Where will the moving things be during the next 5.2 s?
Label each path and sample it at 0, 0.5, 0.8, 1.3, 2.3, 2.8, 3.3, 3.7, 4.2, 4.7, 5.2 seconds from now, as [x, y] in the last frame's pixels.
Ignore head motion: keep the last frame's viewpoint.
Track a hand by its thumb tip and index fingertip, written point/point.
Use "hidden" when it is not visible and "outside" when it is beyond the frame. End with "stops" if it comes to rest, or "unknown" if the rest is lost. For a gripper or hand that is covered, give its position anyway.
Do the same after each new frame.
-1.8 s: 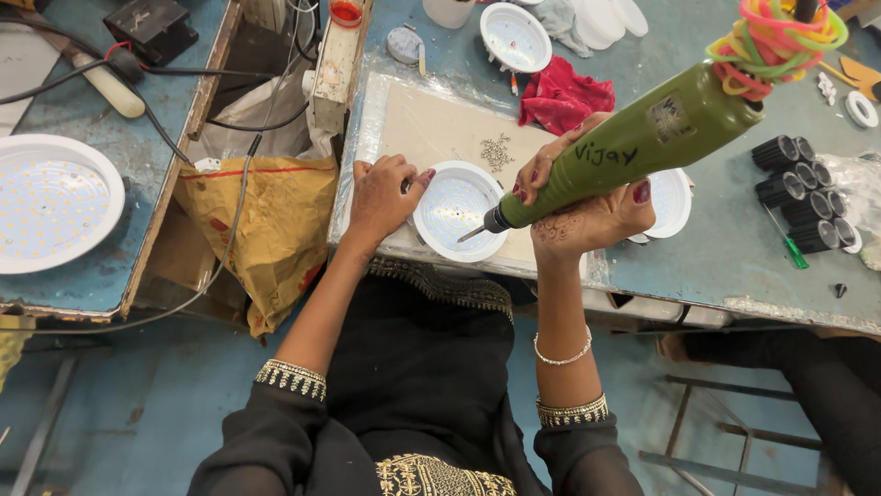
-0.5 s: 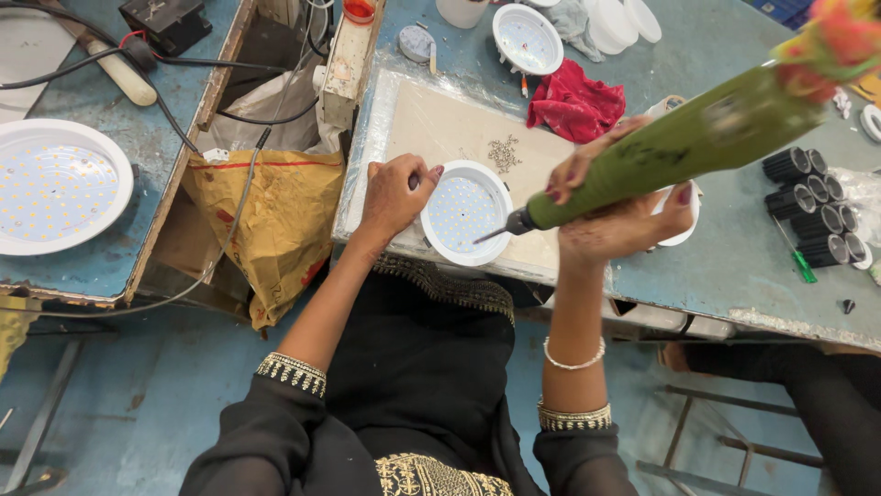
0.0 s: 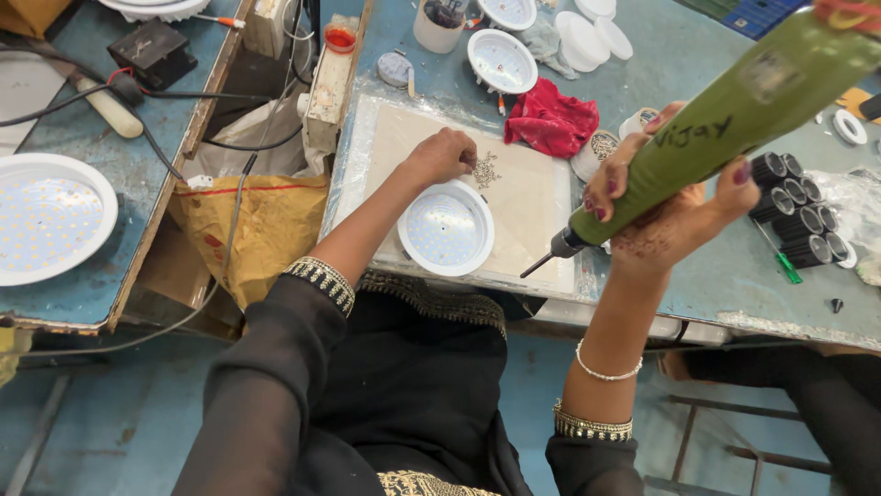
green electric screwdriver: [705, 127] [694, 133] [712, 131] [714, 105] [657, 83] [536, 77] [532, 83] [531, 81] [704, 68] [703, 82] [785, 81]
left hand: [467, 171]/[469, 166] [473, 170]/[472, 165] [483, 212]/[478, 201] [481, 232]/[474, 208] [443, 214]/[428, 186] [412, 187]/[401, 196] [410, 185]/[405, 195] [409, 184]/[403, 197] [468, 165]/[467, 162] [478, 168]/[476, 163] [475, 184]/[474, 179]
right hand: [758, 167]/[650, 149] [756, 171]/[637, 158] [791, 164]/[656, 147] [821, 134]/[681, 91] [728, 129]/[608, 74] [570, 100]/[497, 77] [563, 112]/[493, 93] [568, 112]/[497, 83] [767, 105]/[652, 85] [750, 116]/[651, 98] [849, 137]/[727, 78]

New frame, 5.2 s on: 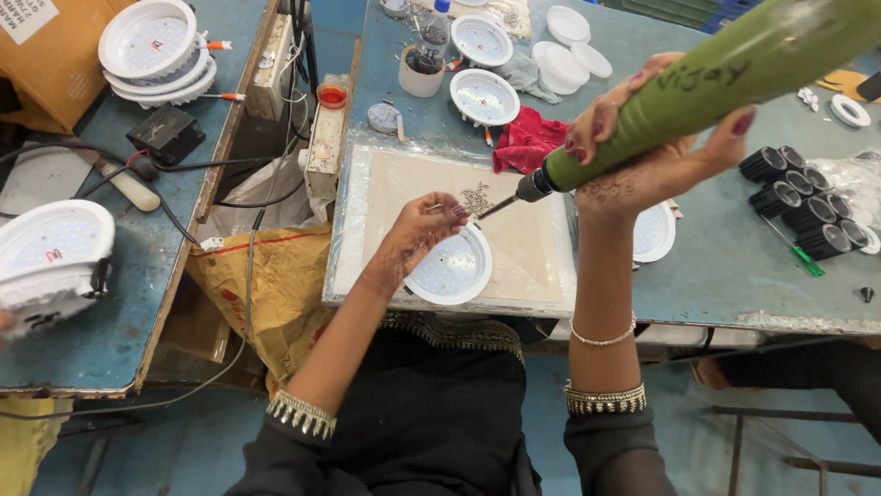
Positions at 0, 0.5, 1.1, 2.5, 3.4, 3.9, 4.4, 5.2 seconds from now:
green electric screwdriver: [695, 83] [679, 93] [675, 96] [547, 111] [650, 87] [713, 101] [689, 112] [671, 125]
left hand: [457, 211]/[456, 207] [447, 226]/[444, 220] [454, 224]/[450, 216] [412, 220]/[406, 229] [483, 186]/[479, 178] [480, 187]/[482, 192] [469, 213]/[470, 221] [425, 193]/[416, 209]
right hand: [762, 124]/[647, 87] [753, 132]/[635, 88] [746, 134]/[630, 93] [572, 130]/[515, 110] [692, 114]/[601, 109] [760, 136]/[664, 93] [759, 150]/[655, 99] [739, 160]/[634, 121]

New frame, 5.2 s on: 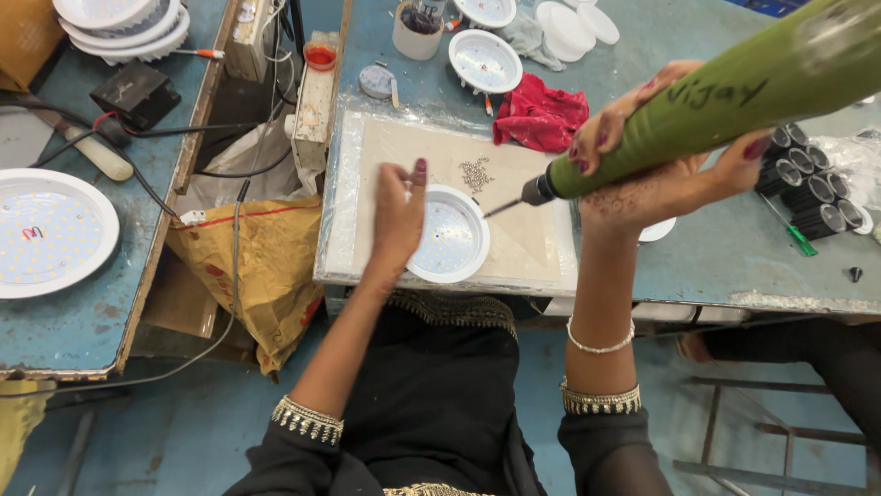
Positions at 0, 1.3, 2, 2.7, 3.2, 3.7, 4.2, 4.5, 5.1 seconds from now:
green electric screwdriver: [702, 105] [598, 136] [596, 148] [583, 180] [584, 184] [587, 185] [573, 234] [558, 232] [517, 130]
left hand: [425, 166]/[414, 183] [403, 200]/[396, 210] stops
right hand: [773, 146]/[661, 98] [632, 162]/[563, 132] [624, 174]/[558, 143] [614, 215]/[538, 174] [615, 222]/[541, 177] [624, 224]/[543, 178] [504, 234]/[519, 214] [488, 221]/[510, 206] [455, 145]/[468, 128]

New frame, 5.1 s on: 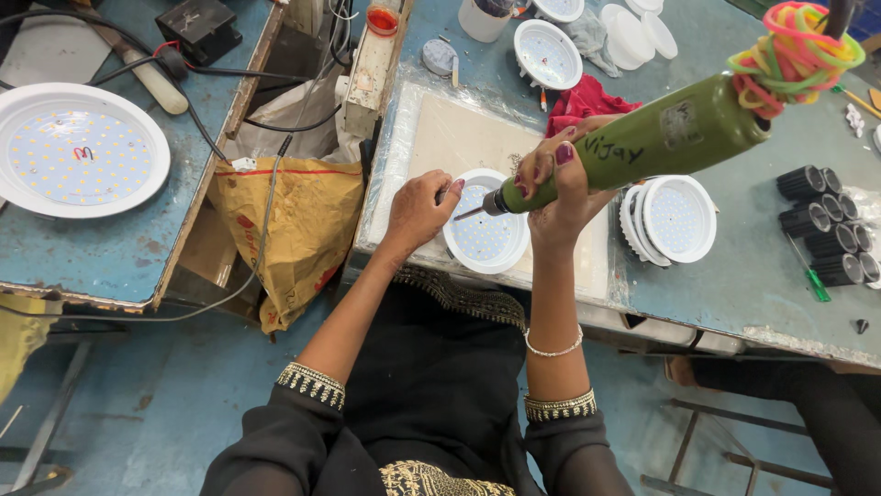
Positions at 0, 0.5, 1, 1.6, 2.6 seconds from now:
green electric screwdriver: [633, 146] [641, 145] [646, 142] [639, 151] [675, 104]
right hand: [563, 149]/[578, 133] [571, 147]/[588, 132] [575, 142]/[594, 130] [565, 148]/[588, 137] [610, 103]/[638, 85]

